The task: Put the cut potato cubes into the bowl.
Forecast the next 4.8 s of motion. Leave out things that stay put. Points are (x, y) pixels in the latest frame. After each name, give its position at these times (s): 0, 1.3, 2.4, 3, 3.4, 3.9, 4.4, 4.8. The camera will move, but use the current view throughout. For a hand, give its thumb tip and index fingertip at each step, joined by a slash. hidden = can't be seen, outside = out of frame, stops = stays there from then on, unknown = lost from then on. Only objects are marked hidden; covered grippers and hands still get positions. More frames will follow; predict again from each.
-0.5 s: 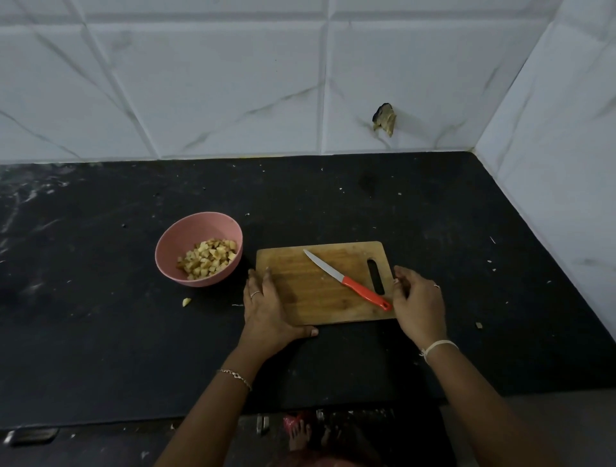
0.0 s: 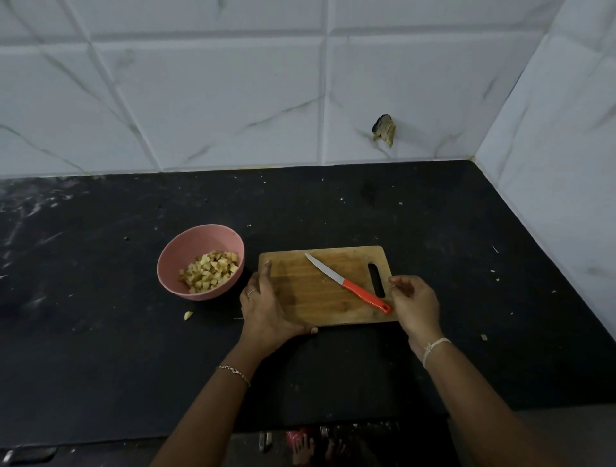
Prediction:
wooden cutting board: (327, 286) (320, 239) stops
pink bowl: (201, 262) (201, 262) (205, 261) (213, 258) (272, 261) (332, 286) (336, 292) (337, 292)
red-handled knife: (348, 284) (340, 238) stops
cut potato cubes: (209, 271) (209, 271) (210, 270) (217, 269) (274, 272) (332, 298) (336, 304) (336, 304)
left hand: (316, 327)/(265, 256) (312, 273)/(269, 218) (180, 267)/(156, 245) (178, 263)/(178, 255) (237, 250)/(241, 251) (296, 269)/(299, 264) (297, 274)/(303, 271) (299, 274)/(303, 270)
right hand: (395, 285)/(392, 276) (377, 238)/(376, 231) (230, 249)/(242, 233) (242, 247)/(244, 236) (303, 250)/(303, 241) (367, 278)/(365, 268) (371, 283)/(369, 273) (373, 283)/(368, 273)

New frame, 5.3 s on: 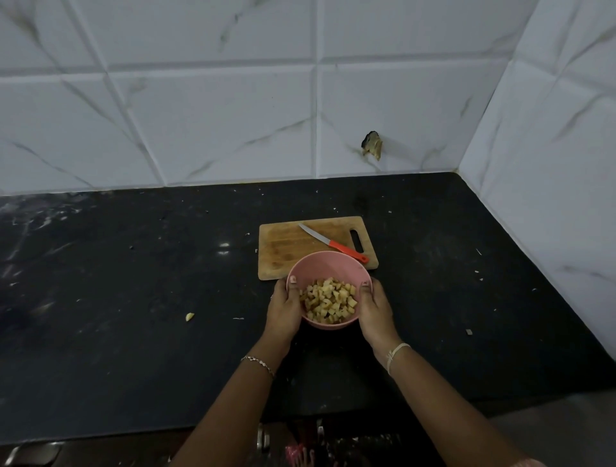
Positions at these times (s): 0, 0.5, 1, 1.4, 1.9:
cut potato cubes: (328, 300) (317, 298) (320, 291) (318, 295) (315, 295)
right hand: (364, 278)/(358, 272) (304, 309)/(316, 271) (304, 313)/(302, 282) (319, 310)/(325, 280) (317, 301)/(313, 282)

